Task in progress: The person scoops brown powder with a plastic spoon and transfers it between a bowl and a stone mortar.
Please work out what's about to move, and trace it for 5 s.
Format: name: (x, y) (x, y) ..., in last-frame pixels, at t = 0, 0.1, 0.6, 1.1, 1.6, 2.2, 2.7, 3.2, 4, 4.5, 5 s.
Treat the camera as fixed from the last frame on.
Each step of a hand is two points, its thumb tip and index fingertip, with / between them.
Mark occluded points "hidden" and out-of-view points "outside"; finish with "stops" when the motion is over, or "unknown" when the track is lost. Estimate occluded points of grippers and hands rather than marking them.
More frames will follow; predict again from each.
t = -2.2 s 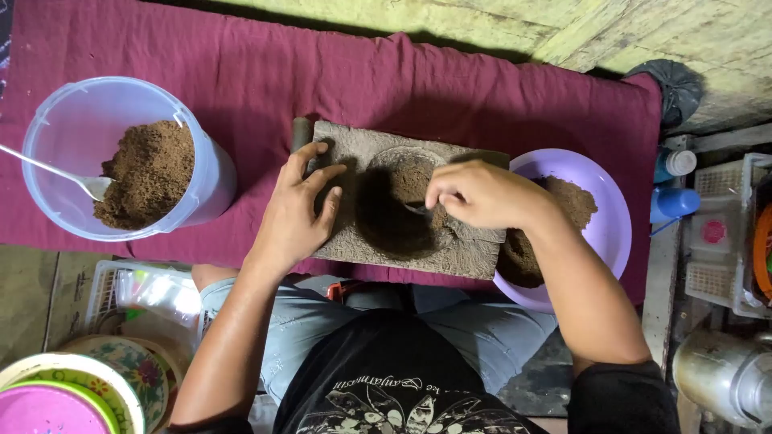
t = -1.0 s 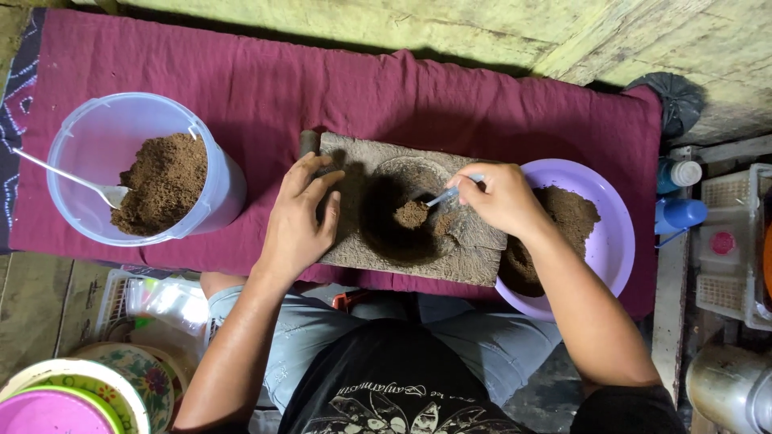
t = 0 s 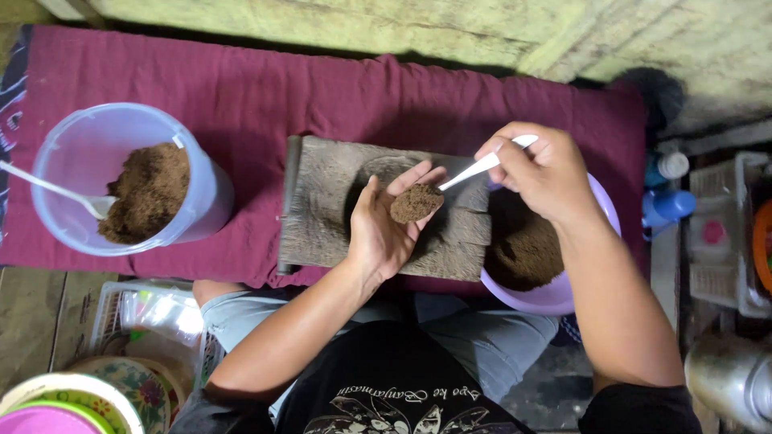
small silvery spoon: (464, 176) (502, 178) (582, 228) (575, 233) (558, 207) (590, 238) (556, 249) (566, 229) (567, 200) (606, 218) (520, 186)
left hand: (374, 177)/(428, 163) (403, 168)/(462, 159) (519, 229)/(533, 208) (507, 250)/(523, 227) (499, 252)/(514, 232) (506, 251)/(518, 237) (511, 253)/(515, 235) (512, 251)/(514, 235) (511, 250)/(513, 234) (516, 250)/(521, 231) (367, 202)/(378, 175)
right hand: (495, 145)/(482, 154) (542, 147)/(525, 156) (599, 249)/(590, 241) (597, 247)/(586, 239) (576, 222)/(567, 210) (602, 255)/(598, 255) (568, 257)/(560, 256) (589, 241)/(578, 236) (575, 216)/(566, 206) (632, 230)/(618, 221) (559, 190)/(546, 189)

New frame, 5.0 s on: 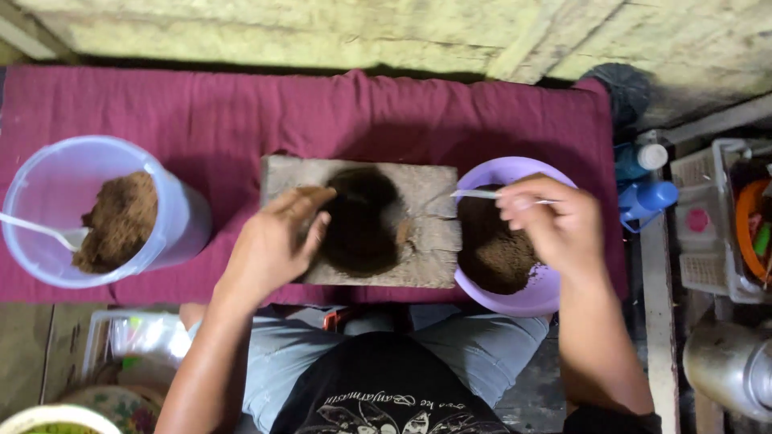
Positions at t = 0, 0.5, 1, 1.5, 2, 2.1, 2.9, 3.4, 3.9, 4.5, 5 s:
small silvery spoon: (475, 194) (359, 205) (377, 214) (385, 218) (391, 179) (388, 173) (615, 215) (541, 270) (540, 220) (518, 251) (519, 224)
left hand: (326, 220)/(336, 193) (299, 216)/(308, 196) (295, 211)/(306, 194) (291, 210)/(302, 187) (269, 196)/(305, 173) (281, 197)/(327, 174) (505, 201)/(518, 205) (492, 272)/(494, 257) (491, 273)/(483, 264) (479, 265)/(471, 253) (477, 263)/(469, 253)
right hand: (512, 196)/(501, 196) (375, 202)/(360, 203) (392, 214)/(387, 216) (399, 203)/(394, 212) (412, 150)/(401, 159) (407, 139)/(398, 154) (662, 201)/(641, 213) (556, 270)/(551, 266) (546, 224)/(541, 217) (533, 254)/(527, 252) (535, 228)/(524, 224)

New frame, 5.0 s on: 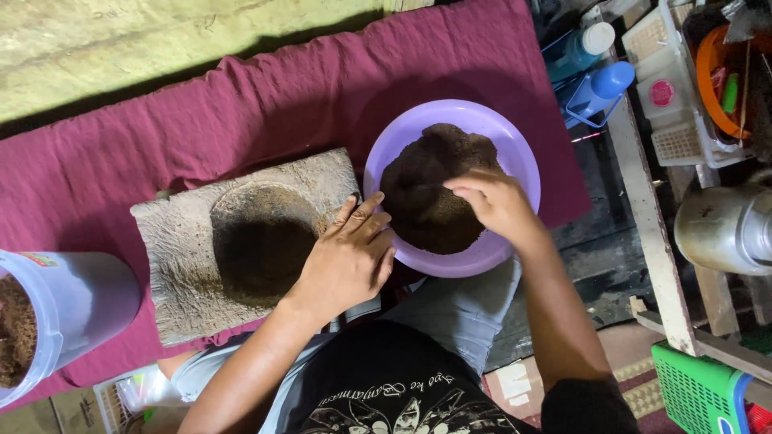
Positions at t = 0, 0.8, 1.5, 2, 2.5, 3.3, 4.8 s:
small silvery spoon: (439, 186) (487, 155) (241, 257) (268, 239) (289, 246) (263, 252) (280, 216)
left hand: (395, 251)/(389, 239) (347, 259)/(352, 241) (161, 264)/(168, 245) stops
right hand: (457, 184)/(445, 184) (542, 142)/(523, 147) (258, 236)/(253, 250) (280, 218)/(279, 232) (305, 267)/(298, 254) (272, 261)/(280, 253) (311, 216)/(297, 212)

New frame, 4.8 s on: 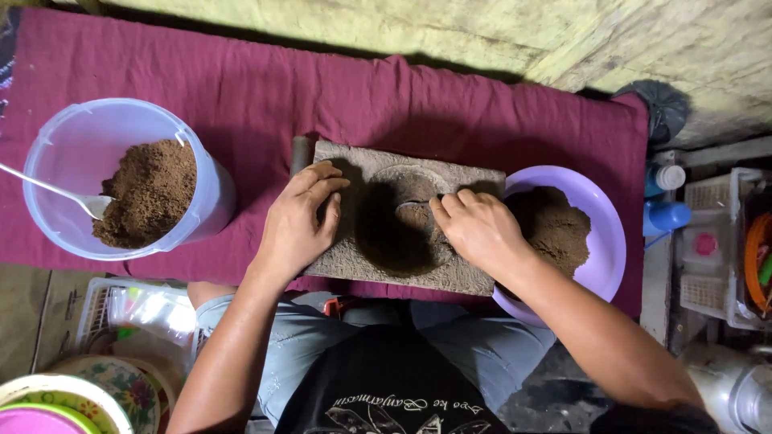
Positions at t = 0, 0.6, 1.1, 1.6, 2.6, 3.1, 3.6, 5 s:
small silvery spoon: (422, 203) (429, 239) (433, 216) (441, 195) (594, 258) (598, 243) (588, 252) (442, 240)
left hand: (336, 195)/(348, 186) (337, 195)/(348, 185) (333, 191)/(349, 180) (343, 185)/(398, 168) (544, 244)/(568, 230) (545, 277)/(547, 266) (542, 276)/(544, 268) (344, 185)/(346, 157)
right hand: (454, 214)/(437, 205) (464, 229)/(444, 235) (475, 204)/(455, 209) (492, 177)/(462, 179) (627, 277)/(609, 273) (624, 265)/(615, 261) (617, 281)/(601, 263) (459, 231)/(453, 235)

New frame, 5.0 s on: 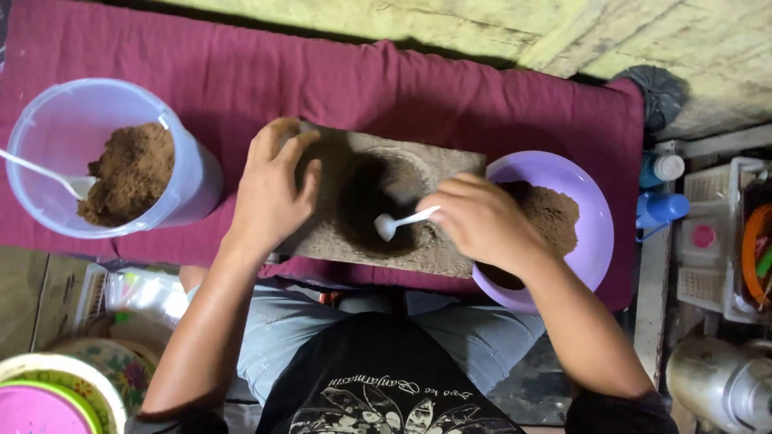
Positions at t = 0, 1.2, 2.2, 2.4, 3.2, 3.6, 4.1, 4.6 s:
small silvery spoon: (413, 218) (388, 195) (379, 193) (377, 193) (354, 200) (379, 199) (387, 172) (417, 169)
left hand: (316, 163)/(318, 135) (319, 172)/(310, 123) stops
right hand: (428, 209)/(424, 213) (419, 195)/(399, 196) (401, 180)/(389, 188) (401, 185)/(387, 189) (376, 183)/(365, 194) (396, 184)/(384, 191) (418, 172)/(401, 176) (450, 185)/(426, 178)

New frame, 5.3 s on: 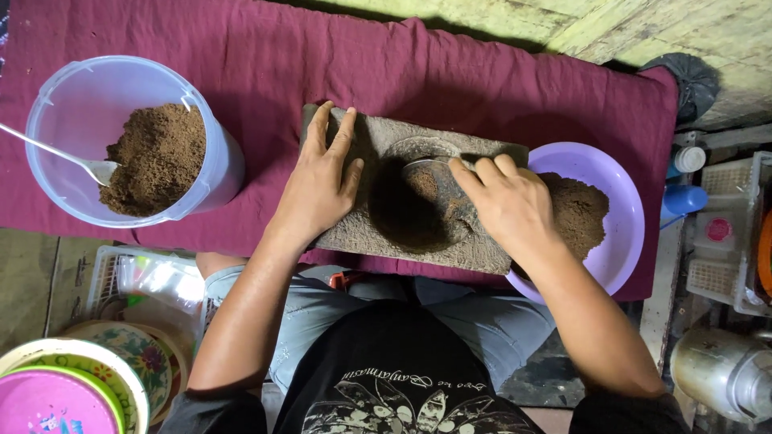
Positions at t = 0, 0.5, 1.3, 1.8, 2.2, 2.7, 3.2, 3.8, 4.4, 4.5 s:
small silvery spoon: (439, 160) (439, 199) (451, 230) (459, 213) (482, 186) (595, 197) (636, 222) (626, 231) (581, 229) (606, 221)
left hand: (358, 164)/(353, 106) (357, 163)/(353, 106) (351, 162)/(355, 109) (337, 156)/(350, 120) (367, 166)/(412, 150) (476, 156)/(519, 155) (595, 233)/(608, 209) (590, 221)/(622, 218) (596, 211)/(611, 211) (597, 210)/(610, 211)
right hand: (478, 180)/(454, 168) (477, 205)/(460, 199) (488, 228)/(467, 229) (501, 200)/(478, 205) (536, 172)/(504, 179) (653, 202)/(619, 196) (664, 266)/(646, 240) (632, 264)/(633, 244) (590, 256)/(585, 237) (618, 249)/(612, 232)

